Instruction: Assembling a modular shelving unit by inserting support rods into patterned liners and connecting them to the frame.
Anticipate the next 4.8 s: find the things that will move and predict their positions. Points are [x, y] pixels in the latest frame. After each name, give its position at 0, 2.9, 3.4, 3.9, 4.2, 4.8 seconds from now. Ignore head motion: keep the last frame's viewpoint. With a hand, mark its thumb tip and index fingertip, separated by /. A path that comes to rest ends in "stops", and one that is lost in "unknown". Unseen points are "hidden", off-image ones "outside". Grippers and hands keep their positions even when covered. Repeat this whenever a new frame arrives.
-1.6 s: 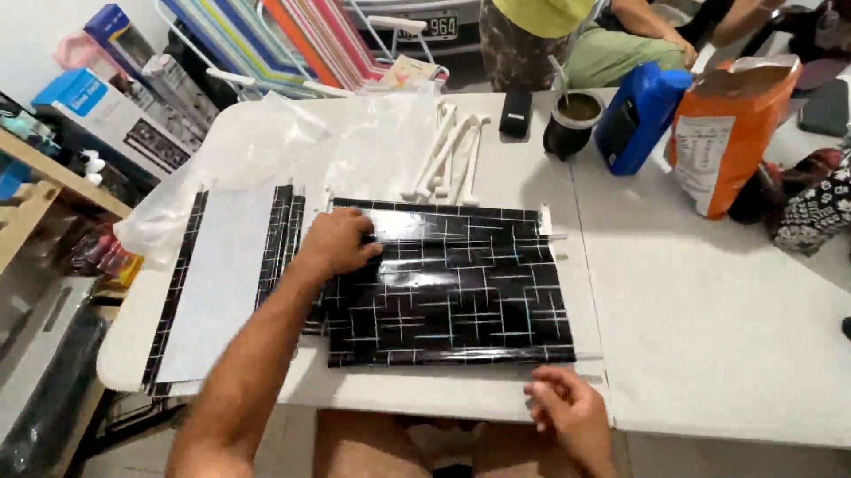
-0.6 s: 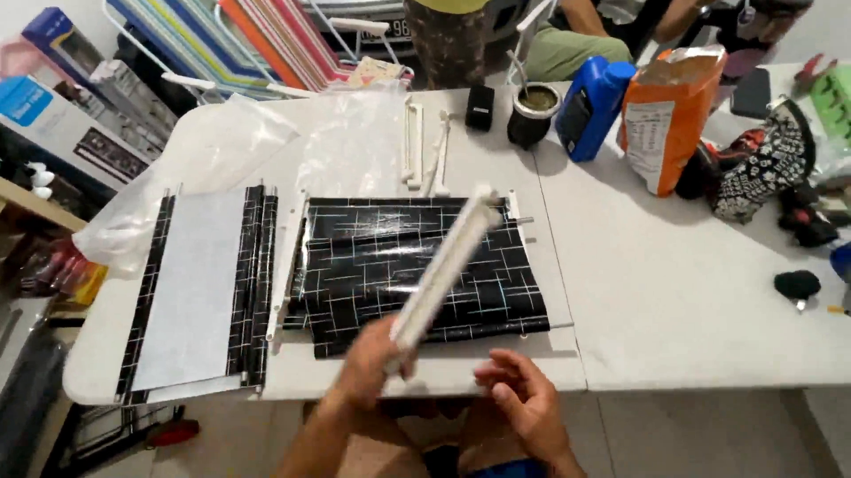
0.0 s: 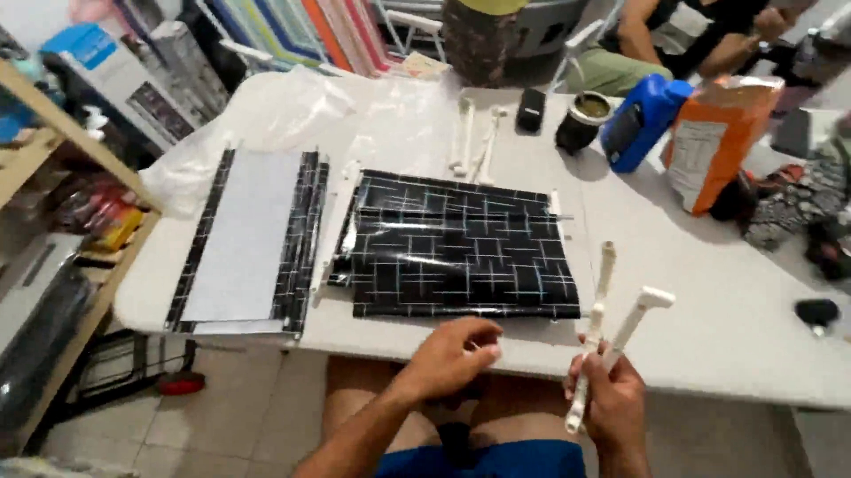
white plastic side connector: [596, 312] hidden hidden outside [636, 334] [630, 278]
white plastic side connector: [617, 352] hidden hidden [817, 318] [688, 269] [640, 220]

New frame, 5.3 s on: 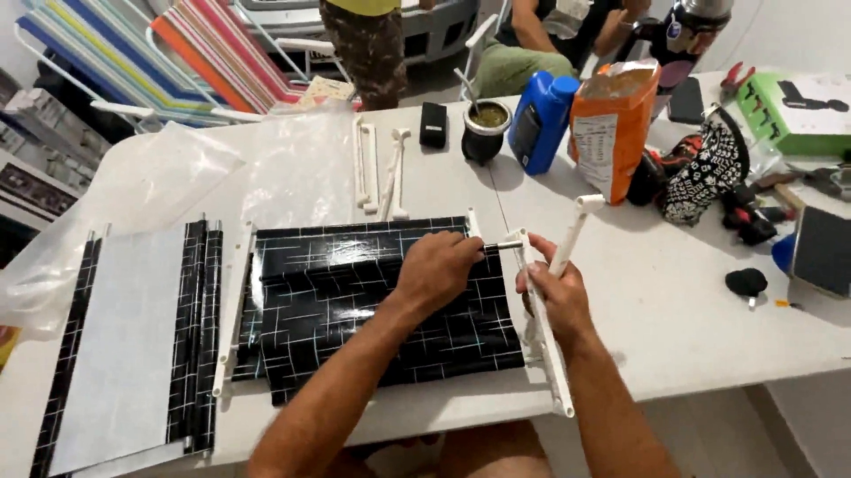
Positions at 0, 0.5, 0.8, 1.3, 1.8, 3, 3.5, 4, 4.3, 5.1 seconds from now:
black patterned liner with rods: [388, 325] [386, 326] [384, 326] [382, 324] [377, 320] [365, 336] stops
white plastic side connector: [545, 325] [545, 325] [540, 326] [541, 324] [529, 322] [515, 326] [516, 333] [523, 330] [523, 327] [520, 321]
white plastic side connector: [560, 259] [568, 262] [566, 265] [555, 268] [531, 257] [561, 357] [553, 356] [563, 352] [565, 359] [562, 364]
left hand: [479, 252]/[478, 252] [481, 254]/[478, 254] [478, 254]/[476, 257] [474, 250]/[477, 258] [468, 245]/[469, 252] [508, 388]/[503, 390] [520, 399]/[512, 397] [521, 403]/[521, 396] [525, 407]/[522, 402] [526, 409]/[519, 404]
right hand: [533, 267]/[527, 237] [535, 270]/[532, 238] [533, 272]/[530, 240] [529, 272]/[532, 234] [514, 263]/[524, 243] [537, 374]/[535, 343] [532, 361]/[532, 340] [540, 359]/[541, 339] [539, 366]/[544, 346] [522, 377]/[536, 340]

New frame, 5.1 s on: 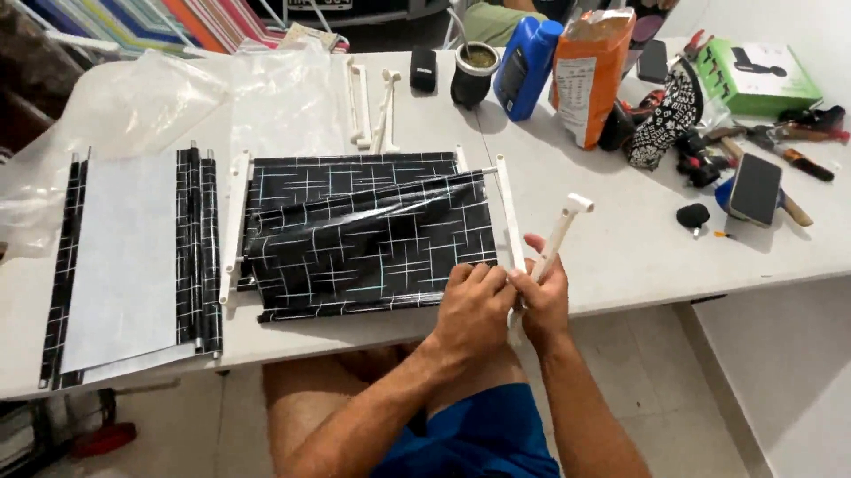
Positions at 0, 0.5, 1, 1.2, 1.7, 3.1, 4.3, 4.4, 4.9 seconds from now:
black patterned liner with rods: [372, 248] [363, 255] [447, 183] [454, 202] [450, 235] [387, 267] [402, 290] stops
white plastic side connector: [511, 228] [512, 284] [426, 288] [425, 309] [422, 313] [262, 257] [272, 289] [269, 287] [263, 290]
white plastic side connector: [545, 263] [545, 327] [548, 250] [545, 273] [522, 284] [516, 341] [546, 277] [542, 279] [544, 301]
left hand: [515, 295]/[508, 295] [437, 332]/[431, 336] [357, 293]/[355, 281] [351, 304]/[350, 293] [359, 308]/[354, 300] [366, 215]/[378, 195] [494, 226]/[492, 222] stops
right hand: [511, 274]/[523, 246] [526, 323]/[525, 321] [511, 256]/[526, 230] [509, 274]/[511, 275] [496, 291]/[515, 308] [508, 331]/[496, 348] [551, 255]/[538, 236] [542, 259]/[539, 228] [545, 272]/[545, 224]

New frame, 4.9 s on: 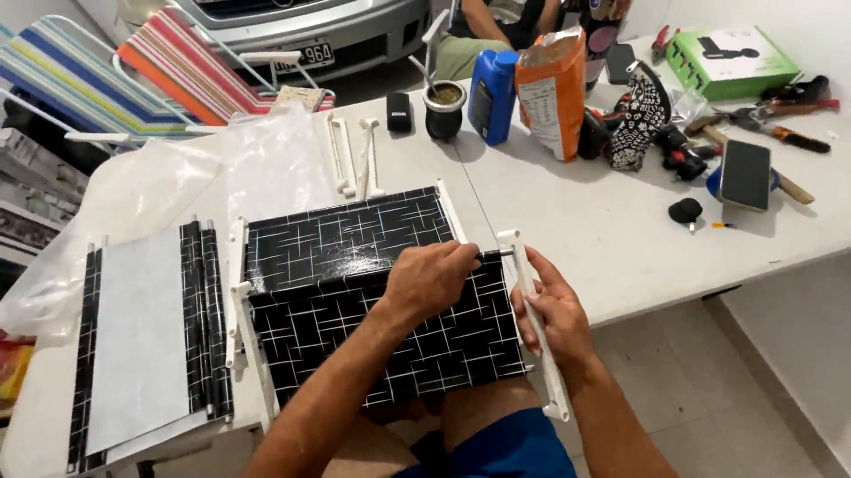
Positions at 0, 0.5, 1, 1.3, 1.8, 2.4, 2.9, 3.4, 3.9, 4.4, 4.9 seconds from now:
black patterned liner with rods: [386, 339] [365, 337] [355, 292] [360, 291] [358, 302] [356, 308] [355, 304] [356, 309] [357, 301] [362, 310] [364, 300]
white plastic side connector: [255, 358] [221, 356] [223, 323] [231, 320] [232, 329] [228, 329] [232, 310] [233, 315] [235, 321] [236, 343] [235, 328]
white plastic side connector: [536, 325] [535, 329] [498, 283] [480, 273] [480, 269] [489, 280] [490, 282] [490, 278] [496, 278] [494, 272] [493, 271]
left hand: [472, 260]/[472, 259] [462, 257]/[471, 258] [445, 213]/[453, 218] [451, 221]/[445, 204] [485, 323]/[489, 317] [491, 327]/[496, 322] [500, 340]/[494, 325] [501, 329]/[497, 321] [495, 329]/[503, 319] [498, 320]/[503, 305] [493, 323]/[497, 314]
right hand: [531, 296]/[524, 248] [527, 290]/[525, 248] [487, 303]/[501, 252] [486, 324]/[498, 278] [487, 308]/[491, 279] [497, 309]/[503, 274] [499, 309]/[501, 274] [499, 301]/[498, 276] [503, 305]/[505, 283] [507, 298]/[510, 280] [503, 297]/[510, 286]

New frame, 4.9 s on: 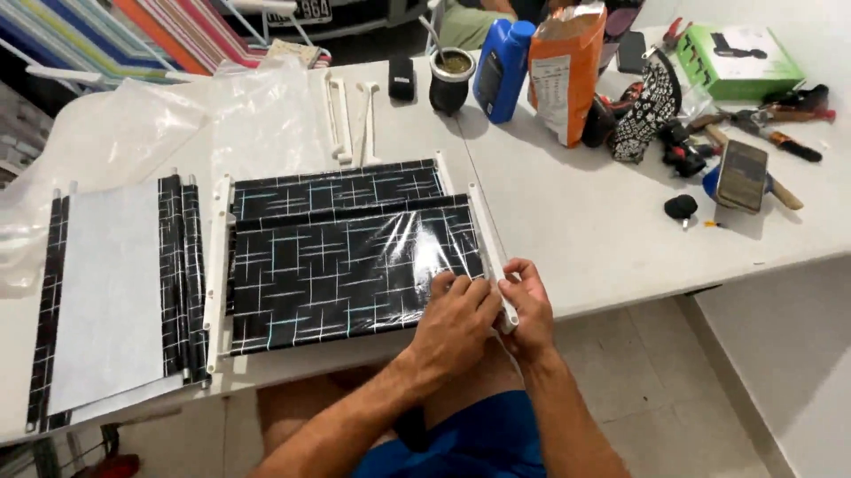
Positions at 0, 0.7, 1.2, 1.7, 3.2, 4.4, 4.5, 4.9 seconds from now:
black patterned liner with rods: [356, 275] [353, 278] [354, 277] [353, 279] [359, 280] [395, 282] [386, 271] [409, 232]
white plastic side connector: [217, 295] [212, 302] [207, 305] [215, 303] [222, 300] [219, 305] [203, 277] [209, 243]
white plastic side connector: [492, 255] [493, 261] [493, 253] [494, 256] [497, 260] [559, 249] [549, 238] [573, 191]
left hand: [488, 308]/[492, 299] [500, 317]/[498, 308] [505, 316]/[496, 310] [490, 316]/[498, 307] [495, 317]/[496, 313] [246, 367]/[242, 327] [222, 340]/[236, 314] [207, 285]/[227, 326]
right hand: [500, 281]/[508, 271] [498, 286]/[506, 275] [501, 283]/[508, 271] [503, 287]/[513, 276] [504, 281]/[515, 275] [567, 279]/[559, 249] [566, 262]/[567, 245] [567, 238]/[548, 228]

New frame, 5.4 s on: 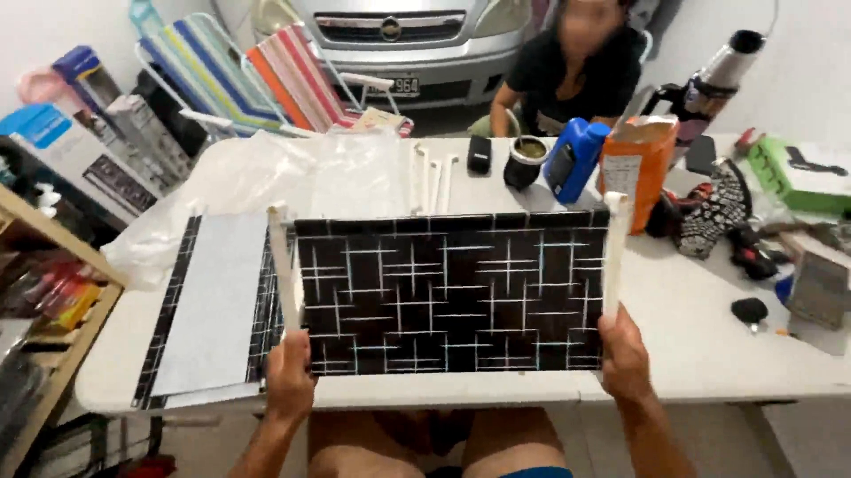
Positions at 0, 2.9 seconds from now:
black patterned liner with rods: [449, 295] [445, 333]
white plastic side connector: [285, 285] [294, 314]
white plastic side connector: [612, 276] [624, 327]
left hand: [295, 333]/[301, 369] [297, 355]/[308, 386]
right hand: [608, 314]/[589, 298] [619, 371]/[591, 369]

